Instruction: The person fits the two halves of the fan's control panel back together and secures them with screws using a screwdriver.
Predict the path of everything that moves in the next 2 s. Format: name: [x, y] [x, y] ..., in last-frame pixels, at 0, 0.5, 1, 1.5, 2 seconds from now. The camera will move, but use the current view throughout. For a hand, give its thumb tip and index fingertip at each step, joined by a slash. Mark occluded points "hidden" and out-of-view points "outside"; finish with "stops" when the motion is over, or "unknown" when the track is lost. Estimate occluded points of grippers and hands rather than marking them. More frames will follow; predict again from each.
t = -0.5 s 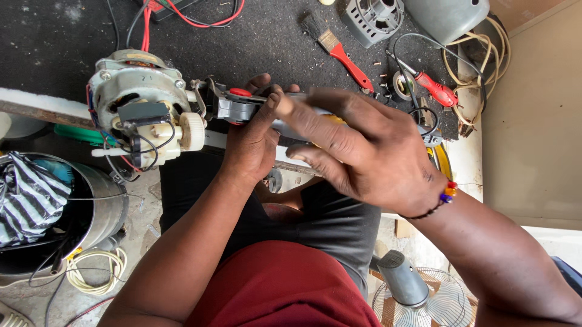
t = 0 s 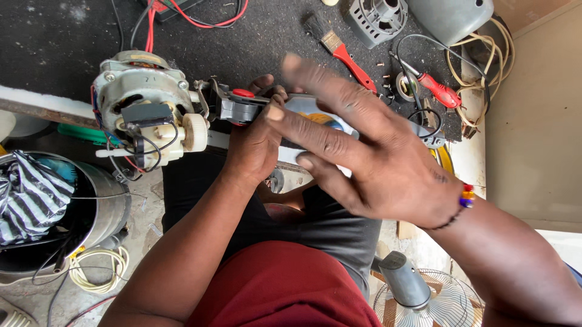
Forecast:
right hand: [312, 158]/[274, 123] [300, 160]/[277, 119] [324, 153]/[278, 131] [312, 155]/[280, 119] [307, 161]/[270, 133]

